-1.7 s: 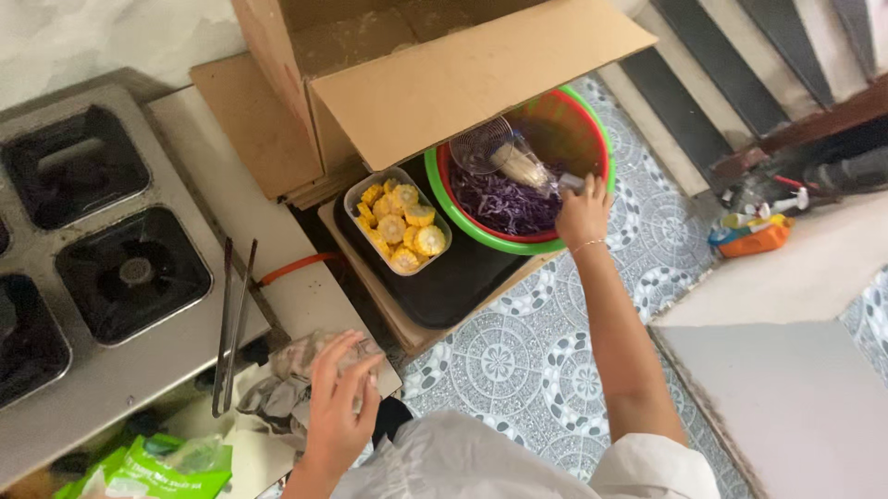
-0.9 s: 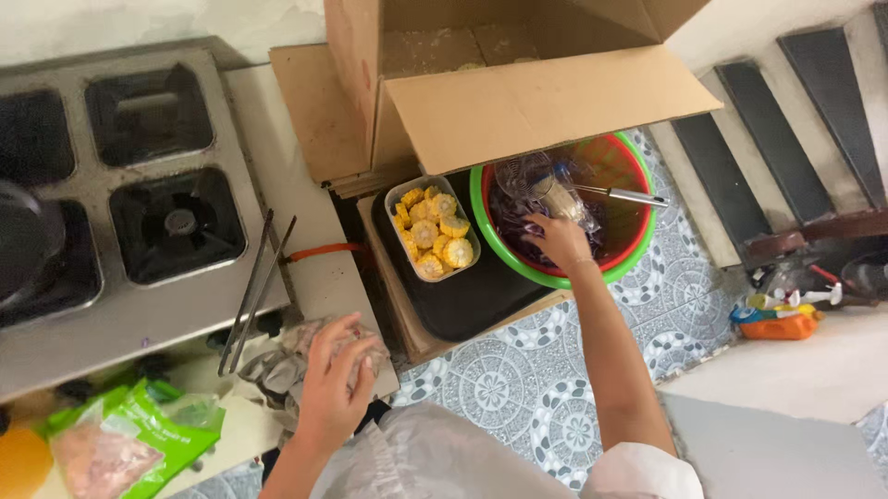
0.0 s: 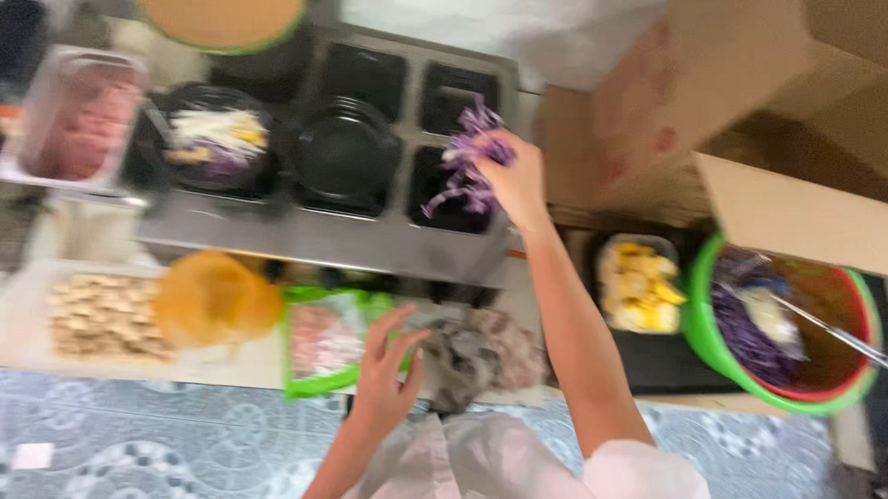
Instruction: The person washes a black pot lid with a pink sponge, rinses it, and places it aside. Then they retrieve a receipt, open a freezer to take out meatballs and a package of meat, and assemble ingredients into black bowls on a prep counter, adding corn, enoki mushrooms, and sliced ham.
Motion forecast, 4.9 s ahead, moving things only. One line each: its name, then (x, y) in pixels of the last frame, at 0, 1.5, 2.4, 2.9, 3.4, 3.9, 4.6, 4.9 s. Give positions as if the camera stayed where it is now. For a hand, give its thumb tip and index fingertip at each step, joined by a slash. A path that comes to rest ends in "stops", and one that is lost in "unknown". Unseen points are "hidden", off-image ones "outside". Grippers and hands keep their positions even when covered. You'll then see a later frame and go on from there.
handful of shredded purple cabbage: (472, 159) (339, 150) stops
round slice of corn cob: hidden hidden (623, 274) (388, 198) (348, 179) (334, 175) stops
clear and blue packet of enoki mushrooms: (770, 316) (770, 316) (770, 316) (770, 316) (770, 316) (770, 316) (721, 307) (723, 351)
left hand: (416, 352)/(424, 333) (484, 344)/(498, 323) (483, 356)/(495, 333) (408, 351)/(411, 324) (310, 325)/(314, 299) (402, 313)/(415, 292) (549, 361)/(564, 343) (556, 369)/(569, 351)
right hand: (477, 161)/(478, 151) (623, 314)/(630, 295) (579, 293)/(587, 261) (394, 219)/(395, 183) (386, 198)/(374, 185) (612, 286)/(618, 283) (675, 316)/(713, 304) (697, 352)/(698, 351)

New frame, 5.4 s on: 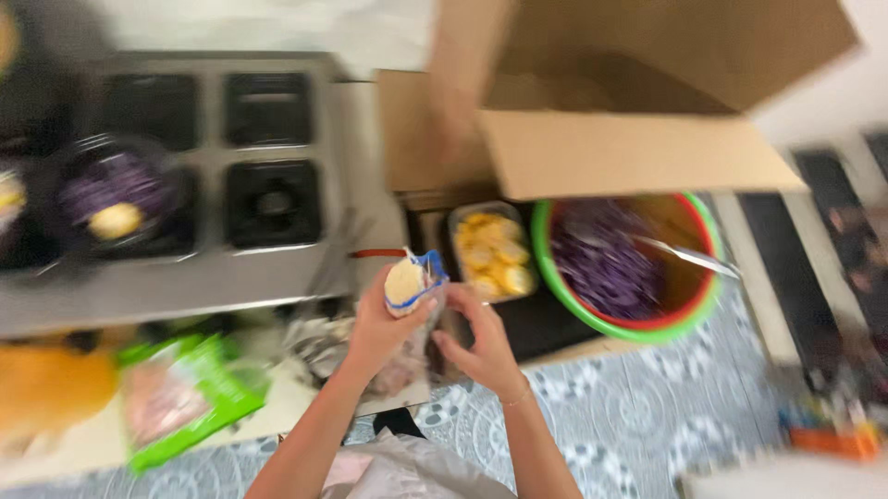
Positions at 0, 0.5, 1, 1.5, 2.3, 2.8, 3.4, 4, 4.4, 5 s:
clear and blue packet of enoki mushrooms: (411, 281) (92, 402) outside outside (56, 285) (85, 223) (97, 204) (60, 229) (73, 221) (63, 234)
small bunch of white enoki mushrooms: hidden hidden hidden hidden hidden (112, 218) (149, 190) (190, 187) (122, 173) (122, 173)
thin bunch of white enoki mushrooms: hidden hidden hidden hidden hidden hidden hidden hidden (170, 213) (232, 182)
left hand: (432, 306)/(417, 276) (233, 384)/(200, 343) (152, 385)/(121, 334) (141, 348)/(103, 274) (162, 305)/(146, 258) (181, 249)/(158, 217) (171, 230)/(153, 201) (137, 255)/(114, 218) (159, 247)/(137, 212) (141, 260)/(119, 226)
right hand: (442, 334)/(447, 298) (208, 383)/(187, 340) (111, 384)/(102, 343) (124, 348)/(114, 326) (180, 278)/(189, 267) (202, 234)/(204, 222) (230, 186)/(230, 179) (261, 175)/(247, 159) (194, 220)/(189, 208) (258, 168)/(264, 167)

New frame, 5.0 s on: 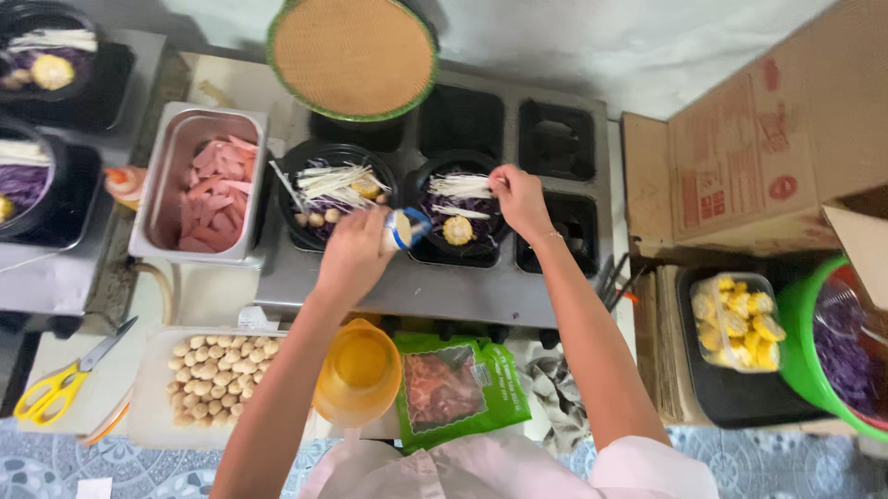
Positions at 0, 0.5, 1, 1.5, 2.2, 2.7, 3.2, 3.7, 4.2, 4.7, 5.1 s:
clear and blue packet of enoki mushrooms: (401, 229) (392, 271) (391, 281) (516, 319) (805, 361) (842, 365) stops
handful of small beige meatballs: hidden hidden hidden hidden hidden hidden hidden (302, 357) (292, 372) (286, 382) (280, 356)
left hand: (393, 248)/(388, 215) (393, 286)/(385, 249) (419, 295)/(395, 252) (497, 335)/(493, 291) (618, 399)/(626, 374) (490, 377)/(486, 371) (244, 436)/(244, 427) (221, 416)/(222, 405) (241, 351)/(247, 339) (252, 346)/(258, 338) (256, 336)/(263, 330)
right hand: (489, 179)/(492, 178) (484, 179)/(481, 177) (465, 273)/(466, 268) (511, 348)/(527, 312) (790, 341)/(820, 343) (603, 347)/(602, 339) (321, 430)/(305, 417) (290, 381)/(298, 338) (294, 396)/(286, 366) (294, 383)/(292, 362) (299, 353)/(303, 346)

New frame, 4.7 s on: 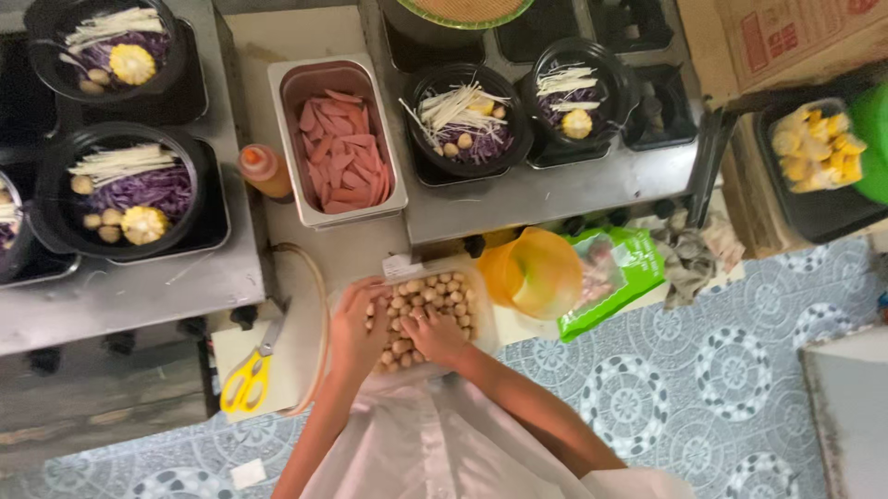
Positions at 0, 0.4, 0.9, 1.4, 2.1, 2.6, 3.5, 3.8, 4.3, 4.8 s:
handful of small beige meatballs: (420, 323) (428, 295) (480, 132) (480, 126) (492, 142) stops
handful of small beige meatballs: hidden hidden hidden hidden hidden (424, 308) (392, 333) (389, 324) (595, 142) (572, 99)
left hand: (382, 299)/(385, 291) (385, 289)/(389, 282) (396, 292)/(399, 283) (399, 284)/(404, 277) (384, 290)/(388, 282) (360, 310)/(363, 300) (380, 313)/(382, 300) (376, 314)/(377, 300) (403, 267)/(411, 255) (468, 249)/(472, 238)
right hand: (406, 329)/(398, 312) (415, 297)/(415, 291) (465, 143)/(454, 134) (469, 127)/(460, 120) (472, 151)/(467, 144) (406, 317)/(393, 295) (383, 343)/(379, 324) (376, 328)/(377, 304) (546, 150)/(542, 140) (531, 96)/(519, 89)

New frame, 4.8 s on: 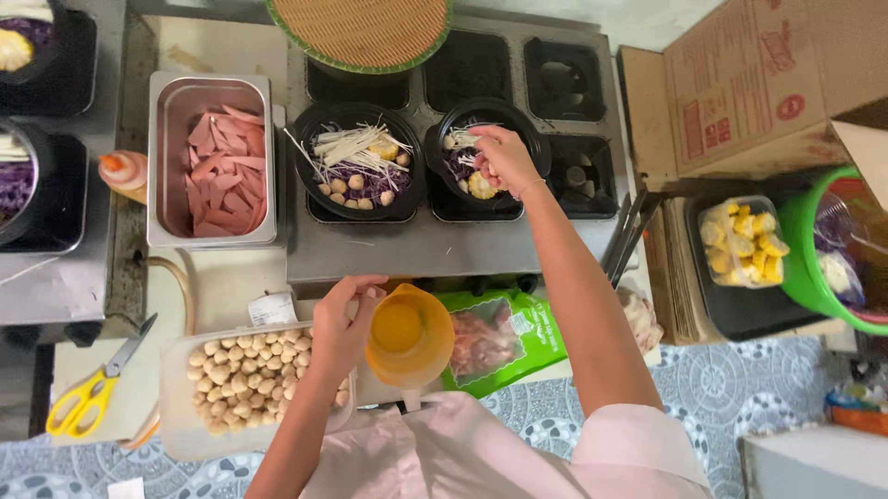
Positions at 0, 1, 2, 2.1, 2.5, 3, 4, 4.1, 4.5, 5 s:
handful of small beige meatballs: (481, 157) (457, 152) stops
handful of small beige meatballs: hidden hidden hidden hidden hidden hidden (264, 397) (265, 392) (330, 319) (490, 164)
left hand: (373, 290)/(380, 279) (367, 293)/(374, 281) (365, 298)/(372, 285) (361, 299)/(369, 286) (309, 310)/(317, 296) (223, 331)/(233, 319) (281, 308)/(291, 300) (278, 310)/(289, 301) (268, 304)/(280, 297) (312, 310)/(321, 303)
right hand: (479, 144)/(470, 135) (478, 121)/(475, 100) (477, 121)/(469, 108) (477, 123)/(469, 111) (496, 124)/(488, 100) (296, 395)/(281, 350) (270, 406)/(266, 398) (271, 391)/(270, 386) (354, 303)/(341, 303) (487, 166)/(492, 159)

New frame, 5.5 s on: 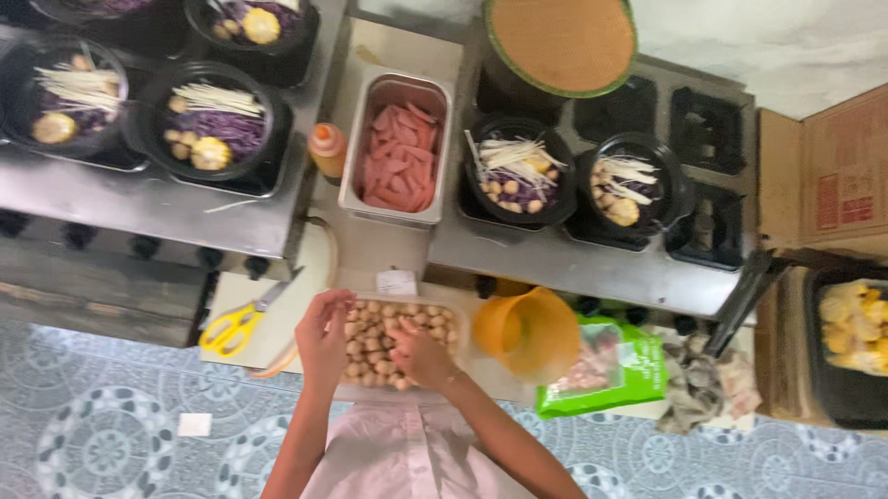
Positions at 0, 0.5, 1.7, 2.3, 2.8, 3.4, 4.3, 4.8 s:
steel pan of sliced ham: (398, 146) (410, 146) (400, 210) (381, 204) stops
handful of pink ham slices: hidden hidden (404, 229) (506, 172) (491, 183) (495, 176) (490, 167) (500, 168)
left hand: (341, 301)/(347, 291) (390, 195)/(385, 182) (378, 272)/(362, 238) (474, 184)/(475, 159) (476, 171)/(477, 170) (469, 153)/(465, 151) (479, 148)/(476, 145) (488, 157)/(486, 154)
right hand: (391, 346)/(393, 325) (422, 238)/(420, 225) (408, 219)/(406, 216) (529, 164)/(521, 158) (534, 180)/(530, 169) (515, 174)/(512, 160) (539, 155)/(528, 136) (513, 162)/(508, 158)

